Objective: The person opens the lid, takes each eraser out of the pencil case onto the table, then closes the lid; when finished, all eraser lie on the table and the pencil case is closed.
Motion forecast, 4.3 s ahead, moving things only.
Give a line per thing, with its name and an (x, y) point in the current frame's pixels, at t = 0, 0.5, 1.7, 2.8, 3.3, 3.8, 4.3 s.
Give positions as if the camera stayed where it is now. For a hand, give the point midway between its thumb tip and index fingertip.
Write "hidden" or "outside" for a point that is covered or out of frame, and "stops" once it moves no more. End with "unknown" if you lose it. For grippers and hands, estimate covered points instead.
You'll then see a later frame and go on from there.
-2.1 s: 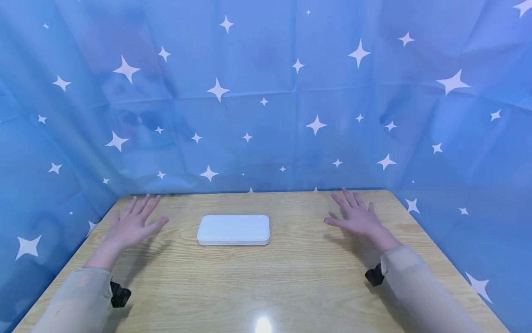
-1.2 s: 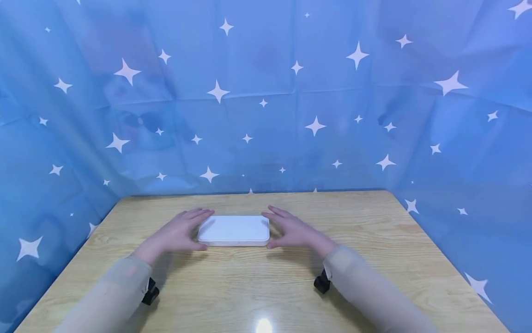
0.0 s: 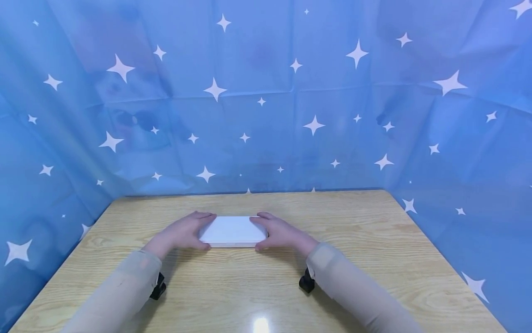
left hand: (219, 231) (220, 232) (206, 217) (210, 217) (212, 221) stops
right hand: (259, 233) (258, 232) (258, 209) (270, 194) (270, 209) (270, 213) (269, 214)

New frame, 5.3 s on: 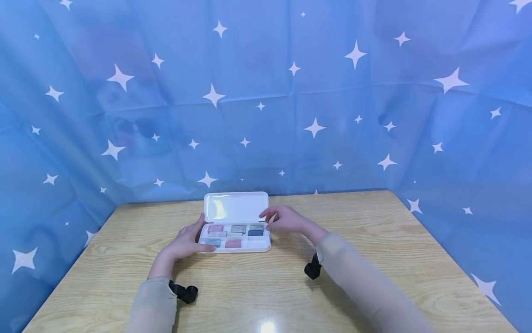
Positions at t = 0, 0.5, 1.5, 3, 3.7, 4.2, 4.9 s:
dark blue eraser: (256, 232) (256, 232) (256, 232) (256, 232) (256, 232) (255, 232) (268, 225)
right hand: (269, 223) (264, 225) (263, 231) (262, 233) (262, 233) (261, 231) (275, 223)

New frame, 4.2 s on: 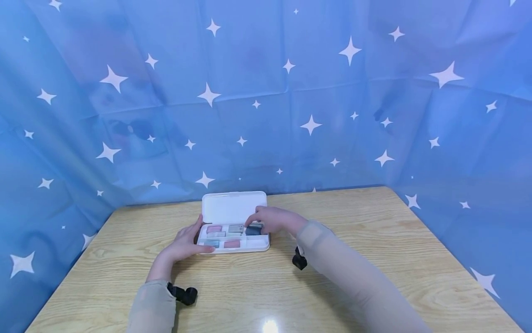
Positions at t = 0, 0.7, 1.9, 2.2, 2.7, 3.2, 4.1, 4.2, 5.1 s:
dark blue eraser: (254, 231) (266, 224) (291, 214) (292, 214) (293, 219) (293, 222) stops
right hand: (260, 230) (273, 222) (299, 215) (300, 215) (301, 219) (300, 222) (299, 224) (299, 224) (298, 218)

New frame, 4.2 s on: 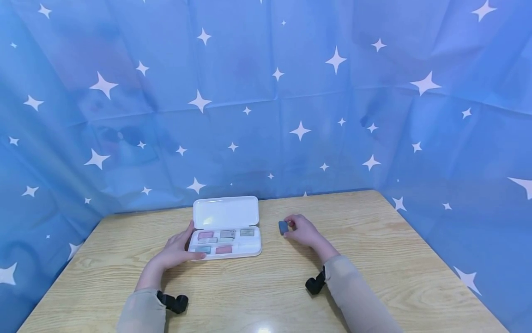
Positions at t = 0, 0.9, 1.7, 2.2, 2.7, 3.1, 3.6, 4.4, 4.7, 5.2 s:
pale green eraser: (247, 232) (247, 232) (247, 232) (247, 232) (247, 232) (247, 232) (248, 232) (247, 234) (249, 227) (260, 223)
right hand: (290, 228) (289, 223) (261, 226) (256, 228) (253, 229) (254, 232) (253, 234) (253, 234) (254, 227) (266, 223)

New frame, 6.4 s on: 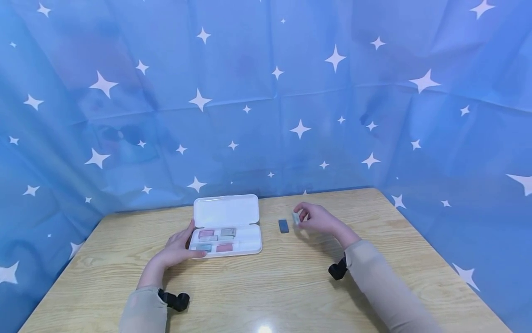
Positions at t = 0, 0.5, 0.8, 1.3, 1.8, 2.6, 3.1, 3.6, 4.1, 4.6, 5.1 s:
right hand: (302, 219) (304, 221) (303, 223) (303, 225) (302, 225) (283, 221) (255, 224) (237, 230) (234, 232) stops

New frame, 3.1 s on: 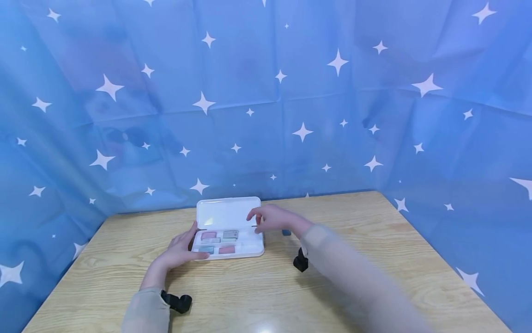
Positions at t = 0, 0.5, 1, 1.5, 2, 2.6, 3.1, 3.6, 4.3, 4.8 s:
gray eraser: (230, 234) (230, 234) (230, 234) (230, 234) (231, 233) (232, 233) (234, 233) (238, 226) (248, 227) (259, 224)
right hand: (257, 226) (240, 232) (236, 235) (236, 236) (236, 237) (237, 236) (238, 234) (243, 226) (253, 227) (264, 226)

